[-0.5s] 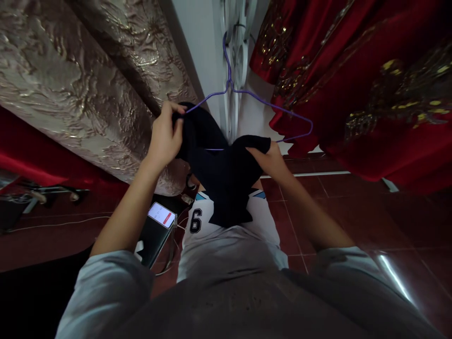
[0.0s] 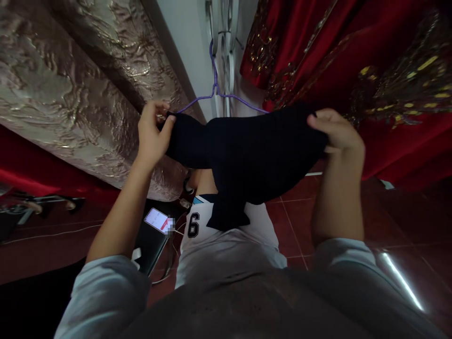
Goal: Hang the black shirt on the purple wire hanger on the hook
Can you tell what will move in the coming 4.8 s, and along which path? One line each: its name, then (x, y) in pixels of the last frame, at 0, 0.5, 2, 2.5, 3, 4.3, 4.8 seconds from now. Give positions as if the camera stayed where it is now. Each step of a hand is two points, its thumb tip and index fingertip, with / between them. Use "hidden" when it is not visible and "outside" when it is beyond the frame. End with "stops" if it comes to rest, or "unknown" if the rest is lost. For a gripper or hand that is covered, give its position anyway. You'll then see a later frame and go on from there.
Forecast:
black shirt: (237, 158) (237, 154) (226, 145) (224, 158) (222, 158) (224, 160) (230, 188)
purple wire hanger: (215, 105) (218, 108) (266, 96) (231, 108) (219, 110) stops
left hand: (179, 116)/(171, 109) (185, 118)/(183, 114) (170, 148)/(197, 145) (195, 164)/(186, 155) (190, 178)/(176, 172) unknown

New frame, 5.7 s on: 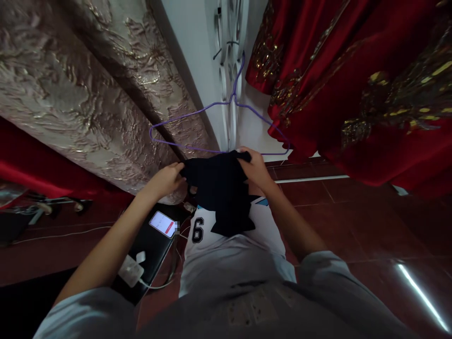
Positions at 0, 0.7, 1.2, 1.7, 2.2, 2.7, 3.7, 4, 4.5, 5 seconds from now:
black shirt: (226, 186) (240, 176) (253, 168) (259, 158) (249, 150) (240, 172) (214, 196) (223, 168) (237, 160) (235, 157)
purple wire hanger: (230, 117) (240, 112) (238, 111) (246, 108) (258, 91) (232, 116) (174, 183) (201, 116) (227, 119) (228, 117)
left hand: (184, 176)/(184, 174) (195, 127)/(201, 120) (204, 119)/(199, 122) (219, 122)/(217, 110) (204, 130)/(205, 115) (220, 148)/(225, 128) (164, 184)/(170, 194) (178, 158)/(181, 146) (223, 173)/(217, 154) (228, 181)/(229, 174)
right hand: (236, 155)/(234, 156) (279, 152)/(294, 124) unknown

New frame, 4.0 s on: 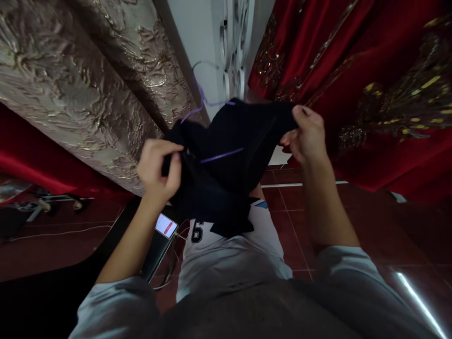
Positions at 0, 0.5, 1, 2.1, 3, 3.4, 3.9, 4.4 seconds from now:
black shirt: (226, 169) (238, 163) (237, 160) (227, 160) (245, 168) (238, 195) (233, 190) (232, 189)
purple wire hanger: (208, 121) (231, 123) stops
left hand: (183, 159)/(187, 148) (225, 174)/(219, 156) (230, 183)/(231, 176) (228, 183)/(226, 183) (197, 165)/(198, 170) (249, 169)/(250, 167) (203, 190)/(200, 185) (197, 202)/(195, 199)
right hand: (292, 110)/(291, 116) (317, 152)/(328, 146) (234, 172)/(232, 186) (233, 134)/(229, 155) (242, 172)/(238, 179) (240, 186)/(238, 175) (238, 158)/(244, 155) (252, 148)/(259, 156)

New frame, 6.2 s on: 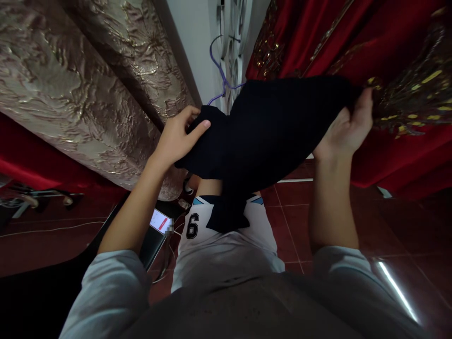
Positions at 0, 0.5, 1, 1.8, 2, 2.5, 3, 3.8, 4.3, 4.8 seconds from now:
black shirt: (251, 146) (229, 192) (216, 166) (221, 164) (225, 163) (226, 161) (231, 157) (234, 159) (239, 162) (236, 189)
purple wire hanger: (228, 104) (199, 156) (249, 120) (234, 115) stops
left hand: (207, 123)/(203, 119) (206, 139)/(203, 148) (176, 147)/(195, 150) (194, 163)/(186, 157) (194, 171)/(190, 170) (197, 182)/(183, 174) (227, 185)/(229, 188) (240, 140)/(239, 134) (194, 133)/(196, 137) (242, 165)/(244, 163)
right hand: (362, 87)/(319, 92) (230, 166)/(230, 135) (259, 156)/(279, 120) (267, 154)/(273, 113) (254, 161)/(262, 152) (230, 182)/(232, 193) (229, 184)/(230, 194) (248, 130)/(246, 145) (233, 172)/(232, 177) (230, 182)/(232, 168)

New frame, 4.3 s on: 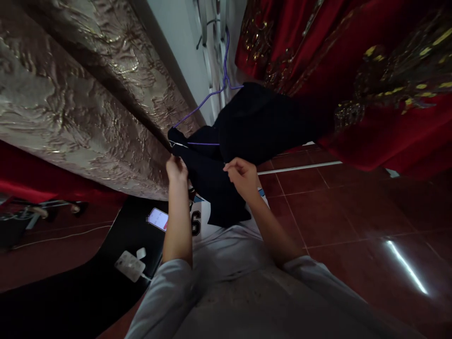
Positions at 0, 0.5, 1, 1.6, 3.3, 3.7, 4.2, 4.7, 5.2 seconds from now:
black shirt: (233, 155) (232, 185) (228, 194) (218, 180) (237, 152) (248, 128) (213, 192) (199, 196) (224, 155)
purple wire hanger: (226, 105) (226, 105) (226, 105) (226, 105) (224, 101) (268, 47) (167, 148) (161, 181) (213, 105)
left hand: (183, 130)/(187, 133) (235, 159)/(238, 157) (214, 192)/(209, 194) (173, 180)/(170, 184) (169, 117)/(172, 117) (191, 125)/(186, 104) (192, 159)/(198, 143) (164, 177)/(167, 183) (209, 169)/(210, 151)
right hand: (228, 166)/(228, 172) (226, 178)/(227, 163) (222, 182)/(226, 178) (236, 144)/(234, 147) (316, 107)/(290, 123) (340, 102)/(329, 114) (234, 255)/(210, 217) (238, 157)/(237, 163) (311, 93)/(304, 109)

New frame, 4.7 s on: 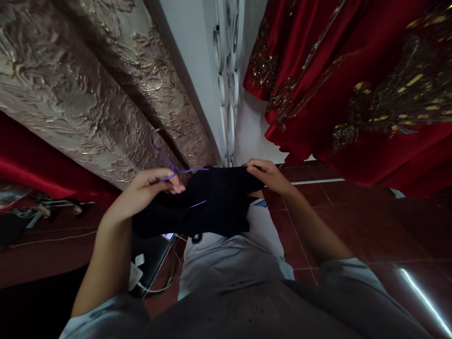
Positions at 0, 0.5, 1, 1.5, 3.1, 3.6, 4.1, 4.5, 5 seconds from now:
black shirt: (208, 201) (232, 164) (231, 163) (232, 165) (229, 157) (243, 161) (247, 163) (247, 172) (249, 173)
purple wire hanger: (178, 184) (228, 122) stops
left hand: (180, 181)/(181, 186) (218, 176)/(219, 160) (223, 180)/(224, 176) (216, 193)/(212, 191) (215, 151)/(216, 148) (209, 168)/(210, 170) (241, 172)/(247, 173) (231, 166)/(237, 167) (248, 180)/(252, 181)
right hand: (246, 167)/(244, 172) (311, 115)/(305, 128) (271, 170)/(272, 173) (235, 185)/(239, 198) (232, 155)/(230, 169) (252, 177)/(250, 189) (235, 181)/(249, 149) (276, 159)/(293, 150) (283, 173)/(268, 173)

